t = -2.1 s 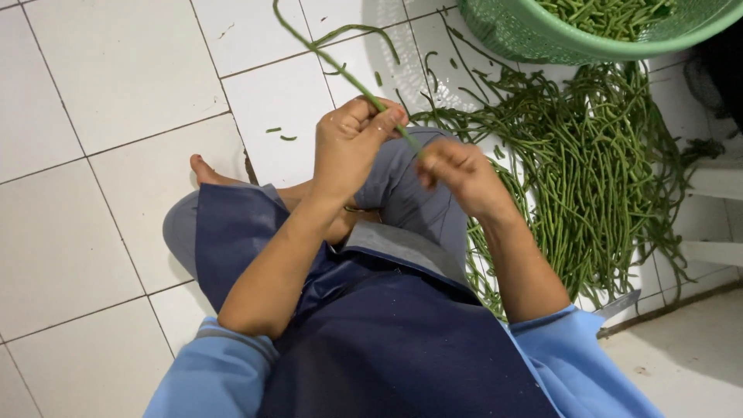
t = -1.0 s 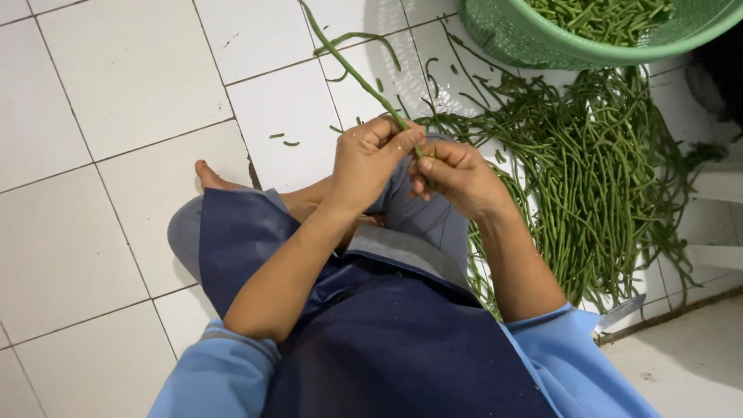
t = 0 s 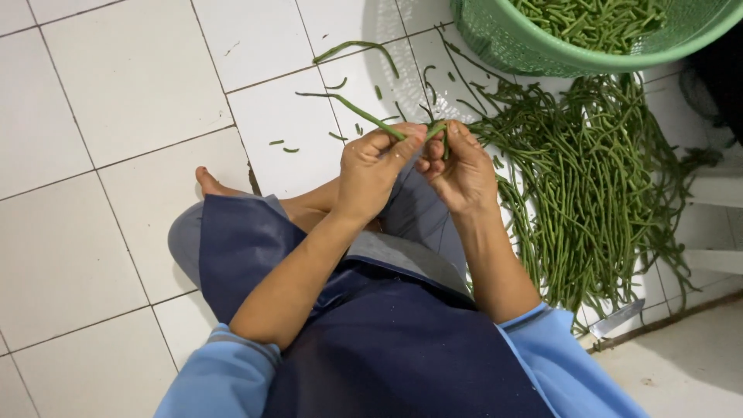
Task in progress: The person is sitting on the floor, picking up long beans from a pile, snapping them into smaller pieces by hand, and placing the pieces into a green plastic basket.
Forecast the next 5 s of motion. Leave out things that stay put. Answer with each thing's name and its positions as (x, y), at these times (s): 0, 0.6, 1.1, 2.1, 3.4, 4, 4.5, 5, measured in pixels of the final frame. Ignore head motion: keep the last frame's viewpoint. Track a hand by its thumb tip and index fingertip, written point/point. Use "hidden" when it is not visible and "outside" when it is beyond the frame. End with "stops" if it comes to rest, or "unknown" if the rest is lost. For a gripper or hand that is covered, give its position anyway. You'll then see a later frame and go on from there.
long green bean: (381, 124) (392, 129) (396, 134) (400, 158) hidden hidden hidden hidden
pile of long green beans: (577, 183) (577, 183) (577, 183) (577, 183) (577, 183) (583, 212) (563, 220) (564, 224)
left hand: (419, 132)/(423, 133) (421, 141)/(422, 149) (408, 130)/(412, 136) (406, 133)/(411, 145) (425, 128)/(412, 95) (482, 170)/(483, 149) stops
right hand: (449, 126)/(437, 133) (474, 118)/(461, 123) (420, 161)/(416, 163) (475, 116)/(463, 119) (570, 93)/(601, 69) (500, 244)/(504, 223) (536, 262)/(540, 266) (540, 264)/(541, 264)

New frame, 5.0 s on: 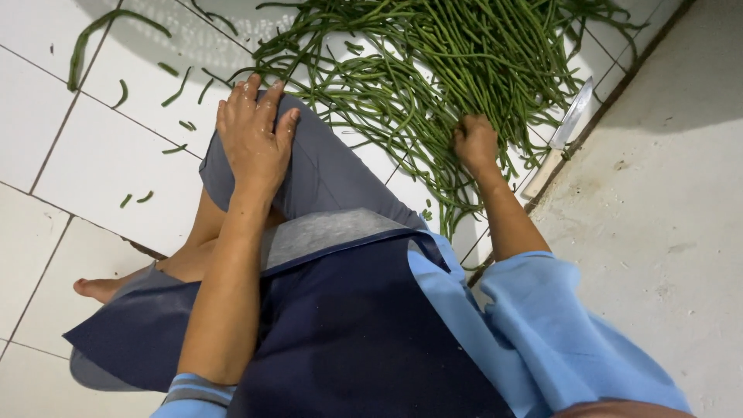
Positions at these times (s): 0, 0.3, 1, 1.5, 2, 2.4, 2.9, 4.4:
pile of long green beans: (464, 64) (469, 70) (475, 79) (478, 71) (478, 67) (480, 65) (480, 67) (478, 60)
right hand: (459, 130)/(460, 130) (509, 110)/(505, 109) (445, 158)/(443, 157) (476, 149)/(474, 147) (473, 128)/(476, 118) (428, 87)/(437, 49) (421, 131)/(420, 113) (429, 108)/(432, 78)

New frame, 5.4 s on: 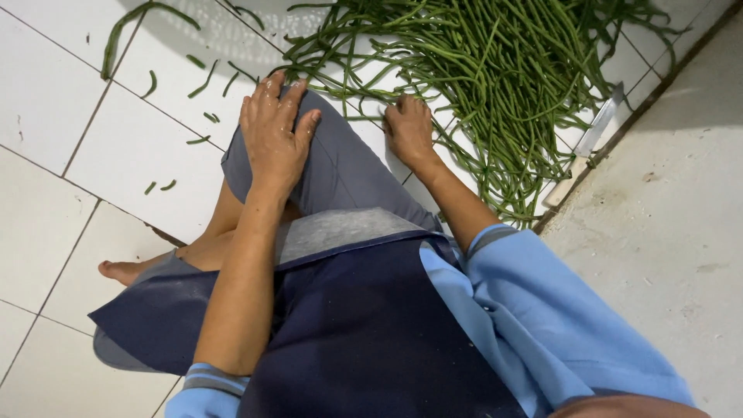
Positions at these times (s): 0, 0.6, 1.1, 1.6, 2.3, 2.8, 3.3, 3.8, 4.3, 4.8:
long green bean: hidden hidden hidden (430, 62) (240, 170) (22, 175) outside (92, 200) outside (31, 217)
pile of long green beans: (505, 70) (503, 62) (503, 66) (457, 33) stops
left hand: (314, 109)/(303, 82) (314, 111)/(304, 85) (314, 112)/(303, 85) (307, 127)/(290, 92) (232, 197)/(249, 156) (3, 198)/(18, 179) outside (86, 179)/(81, 176) outside (33, 224)/(33, 219)
right hand: (386, 121)/(391, 116) (522, 97)/(522, 96) (502, 106)/(491, 105) (460, 80)/(457, 77) (285, 175)/(270, 181) (230, 180)/(203, 188) (223, 216)/(216, 218) (215, 107)/(208, 135) (161, 175)/(154, 176) (178, 144)/(180, 154)

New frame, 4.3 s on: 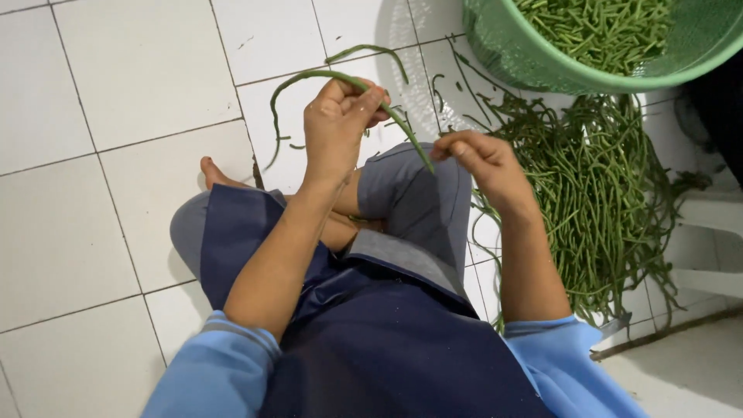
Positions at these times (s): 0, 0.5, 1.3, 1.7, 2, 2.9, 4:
long green bean: (342, 78) (364, 109) (357, 108) (346, 133) (347, 126) (348, 127) (362, 134)
left hand: (382, 91)/(377, 89) (396, 115)/(394, 113) (391, 129)/(387, 120) (387, 138)/(388, 136) (397, 143)/(397, 143) (399, 149)/(398, 152) (377, 134)/(381, 139)
right hand: (451, 143)/(436, 141) (462, 136)/(453, 142) (407, 183)/(402, 189) (474, 122)/(462, 126) (410, 175)/(400, 178) (404, 181)/(400, 188) (471, 129)/(459, 135)

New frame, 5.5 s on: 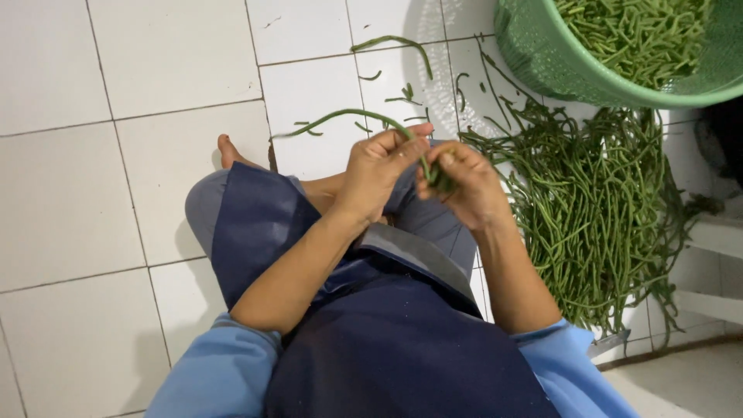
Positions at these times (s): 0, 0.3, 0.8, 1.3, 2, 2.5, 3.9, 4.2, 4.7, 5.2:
long green bean: (366, 114) (396, 113) (368, 98) (363, 121) (403, 129) (404, 126) (412, 154) (419, 158) (426, 160) (439, 154)
left hand: (425, 137)/(425, 149) (419, 137)/(426, 136) (411, 130)/(415, 131) (406, 131)/(412, 134) (430, 137)/(435, 142) (425, 138)/(420, 159) (417, 126)/(421, 137) (428, 131)/(434, 145) (435, 127)/(440, 133) (449, 145)/(453, 143)
right hand: (447, 154)/(434, 155) (427, 176)/(423, 176) (466, 150)/(457, 146) (477, 148)/(467, 149) (462, 140)/(451, 146) (421, 167)/(417, 164) (424, 171)/(422, 170) (479, 129)/(471, 127) (427, 171)/(425, 165) (448, 157)/(442, 149)

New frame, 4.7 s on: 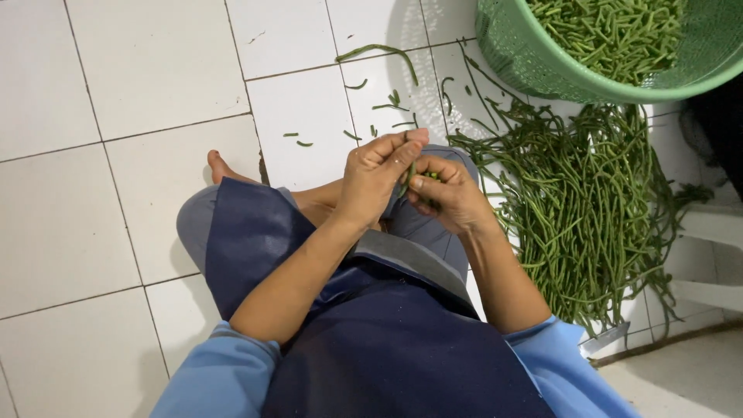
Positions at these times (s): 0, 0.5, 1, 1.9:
left hand: (417, 135)/(421, 140) (432, 151)/(436, 149) (448, 162)/(455, 156) (462, 96)/(461, 87)
right hand: (413, 176)/(411, 171) (434, 162)/(427, 154) (443, 177)/(445, 170) (629, 2)/outside

